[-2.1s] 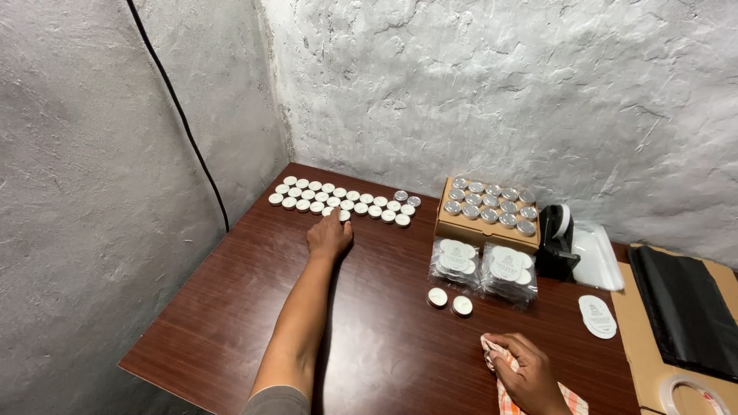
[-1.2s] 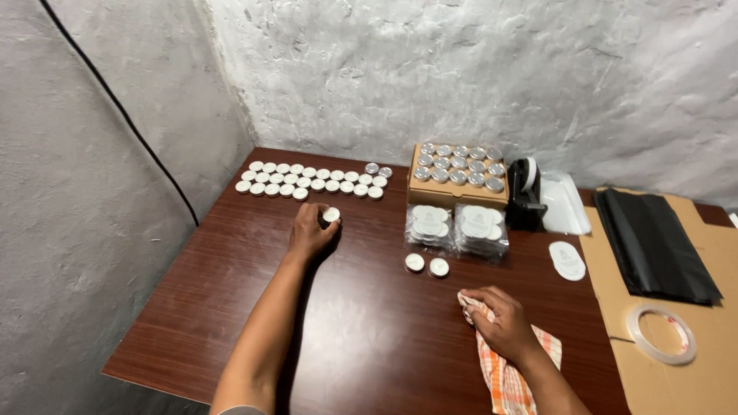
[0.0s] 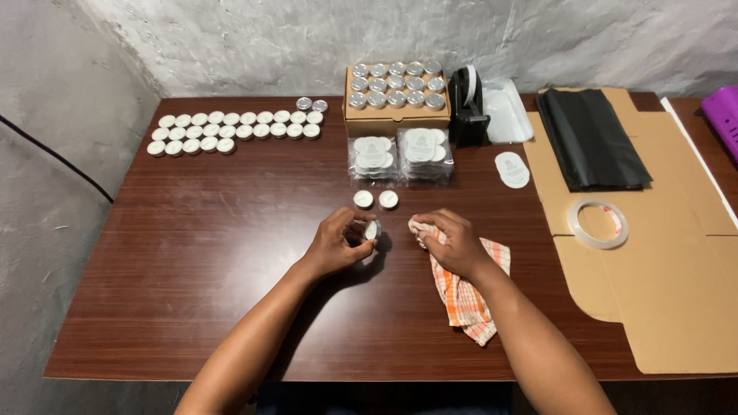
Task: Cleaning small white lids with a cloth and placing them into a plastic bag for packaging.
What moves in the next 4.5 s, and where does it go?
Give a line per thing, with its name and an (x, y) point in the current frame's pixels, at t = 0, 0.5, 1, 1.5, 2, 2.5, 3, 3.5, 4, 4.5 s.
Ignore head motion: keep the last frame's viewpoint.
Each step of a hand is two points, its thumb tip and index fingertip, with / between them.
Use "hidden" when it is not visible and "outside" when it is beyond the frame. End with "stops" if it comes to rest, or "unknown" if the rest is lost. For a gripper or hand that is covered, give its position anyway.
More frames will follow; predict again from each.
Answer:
white tealight candle in a metal cup: (372, 231) (387, 240) (390, 241) (391, 242) (392, 241) (392, 245) (391, 245) (388, 237) stops
left hand: (373, 242)/(372, 218) (385, 250)/(386, 224) (391, 252)/(389, 230) (390, 252)/(389, 229) (391, 254)/(391, 227) (393, 260)/(390, 229) (390, 257)/(393, 230) (389, 247)/(387, 222) stops
right hand: (421, 235)/(414, 221) (415, 238)/(408, 227) (405, 246)/(398, 236) (398, 250)/(389, 242) (398, 246)/(392, 237) (399, 238)/(391, 233) (402, 235)/(390, 233) (402, 246)/(391, 236) (399, 252)/(402, 234) (400, 248)/(404, 232)

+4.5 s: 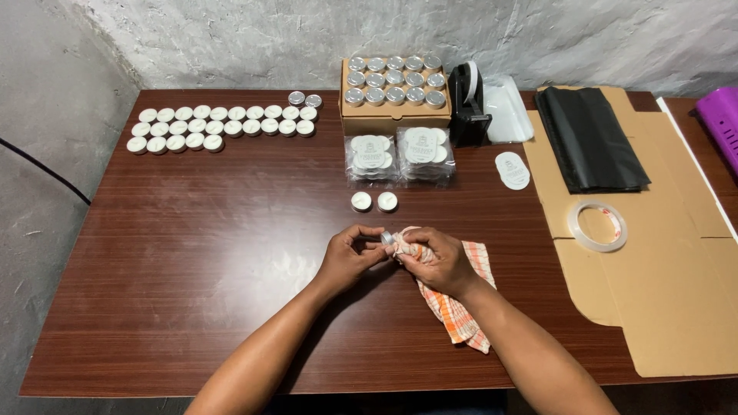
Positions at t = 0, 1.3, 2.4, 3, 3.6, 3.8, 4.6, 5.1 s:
left hand: (392, 251)/(384, 232) (393, 258)/(390, 234) (383, 248)/(388, 224) (382, 245)/(385, 227) (384, 241)/(379, 226) (384, 240)/(377, 225) (392, 253)/(391, 233) (397, 266)/(392, 233)

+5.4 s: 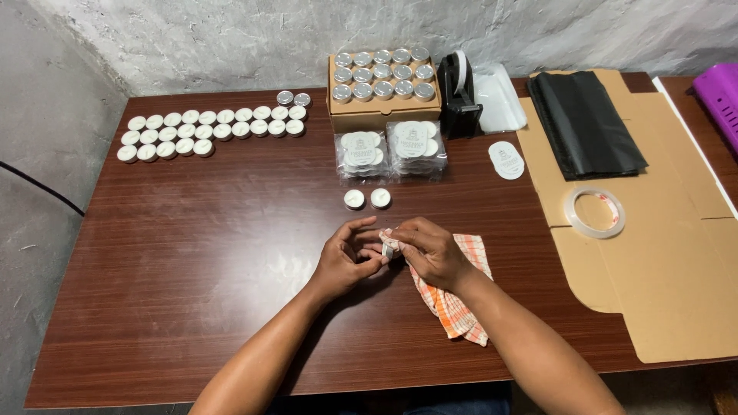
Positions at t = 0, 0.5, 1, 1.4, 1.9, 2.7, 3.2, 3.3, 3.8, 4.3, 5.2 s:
white tealight candle in a metal cup: (387, 250) (387, 250) (387, 249) (384, 244) (384, 240) (379, 234) (384, 238) (385, 240) (385, 242) (384, 243) (379, 233)
left hand: (388, 263)/(374, 216) (385, 261)/(384, 231) (384, 259)/(385, 230) (382, 252)/(382, 228) (386, 249)/(381, 226) (381, 243)/(371, 223) (386, 247)/(381, 226) (386, 249)/(383, 226) (385, 249)/(384, 226) (384, 250)/(383, 226) (379, 242)/(373, 222)
right hand: (401, 242)/(389, 236) (403, 244)/(389, 237) (402, 244)/(388, 236) (391, 259)/(388, 236) (393, 257)/(389, 242) (394, 255)/(393, 242) (394, 249)/(392, 240) (395, 247)/(393, 238) (396, 240)/(393, 233) (397, 241)/(392, 234) (393, 254)/(392, 247)

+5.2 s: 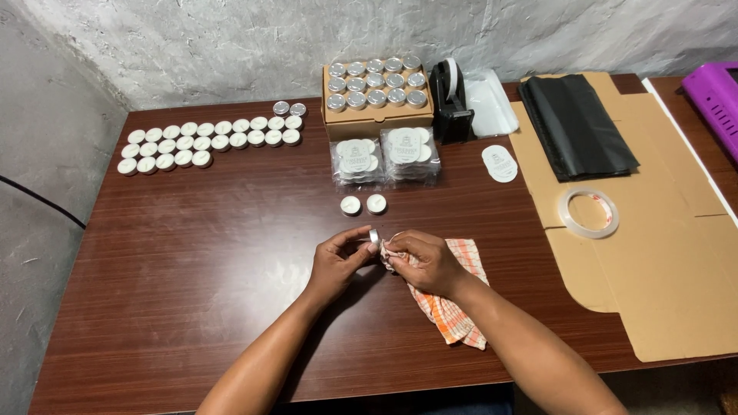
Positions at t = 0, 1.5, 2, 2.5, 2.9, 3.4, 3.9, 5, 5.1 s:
white tealight candle in a metal cup: (375, 239) (384, 253) (385, 253) (380, 249) (377, 243) (378, 249) (382, 253) (378, 247) (376, 244)
left hand: (374, 247)/(369, 227) (383, 261)/(381, 236) (382, 262)/(379, 234) (377, 256)/(374, 232) (379, 254)/(371, 229) (382, 261)/(375, 232) (383, 269)/(370, 229) (381, 256)/(375, 232) (379, 253)/(373, 232)
right hand: (389, 259)/(387, 251) (391, 242)/(383, 241) (392, 242)/(384, 240) (390, 253)/(385, 246) (390, 257)/(385, 250) (390, 254)/(380, 249) (393, 247)/(382, 243) stops

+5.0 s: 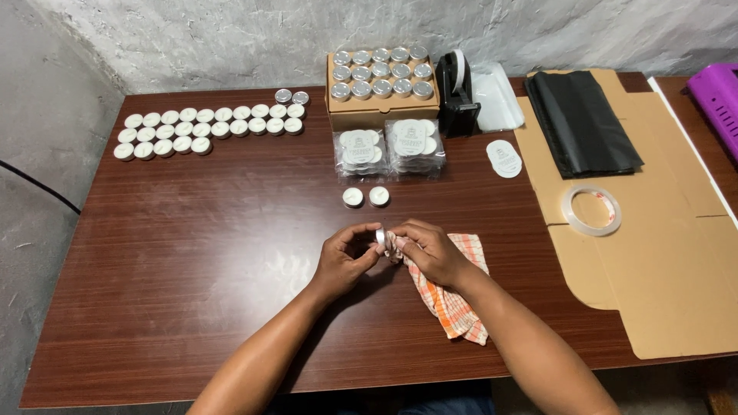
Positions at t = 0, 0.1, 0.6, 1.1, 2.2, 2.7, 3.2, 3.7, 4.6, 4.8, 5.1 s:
right hand: (399, 241)/(387, 237) (398, 242)/(386, 239) (391, 251)/(389, 240) (393, 246)/(392, 239) (398, 235)/(395, 225) (394, 239)/(390, 231) (391, 251)/(389, 243) (395, 250)/(393, 241) (403, 242)/(391, 232) (398, 244)/(390, 230) (395, 251)/(390, 236)

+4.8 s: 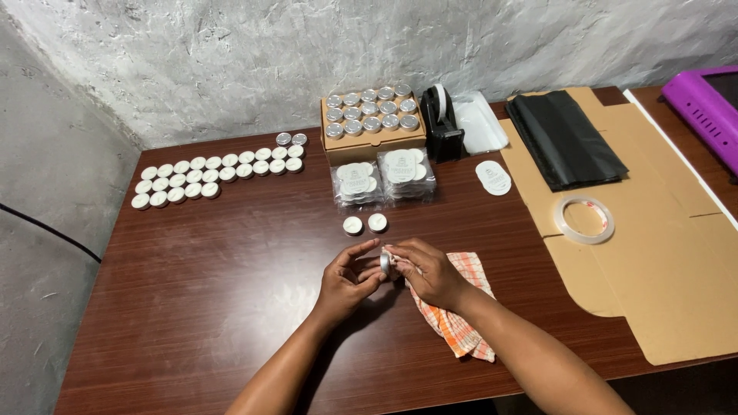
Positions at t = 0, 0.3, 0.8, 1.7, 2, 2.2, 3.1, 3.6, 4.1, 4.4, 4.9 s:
white tealight candle in a metal cup: (385, 263) (380, 255) (364, 251) (325, 228) stops
orange and white checked cloth: (452, 314) (452, 313) (452, 312) (453, 311) (453, 311) (453, 312) (458, 313) (455, 306) (454, 300) stops
left hand: (385, 277)/(373, 241) (384, 269)/(370, 243) (371, 262)/(354, 236) (330, 237)/(317, 210) (332, 238)/(317, 210) (332, 238)/(317, 209) (311, 247)/(306, 228) (259, 232)/(252, 221) (232, 207)/(215, 204) (224, 197)/(201, 187) (224, 193)/(206, 186)
right hand: (396, 263)/(386, 250) (393, 271)/(388, 257) (395, 272)/(390, 261) (395, 271)/(390, 262) (394, 271)/(389, 261) (394, 272)/(390, 262) (413, 262)/(406, 255) stops

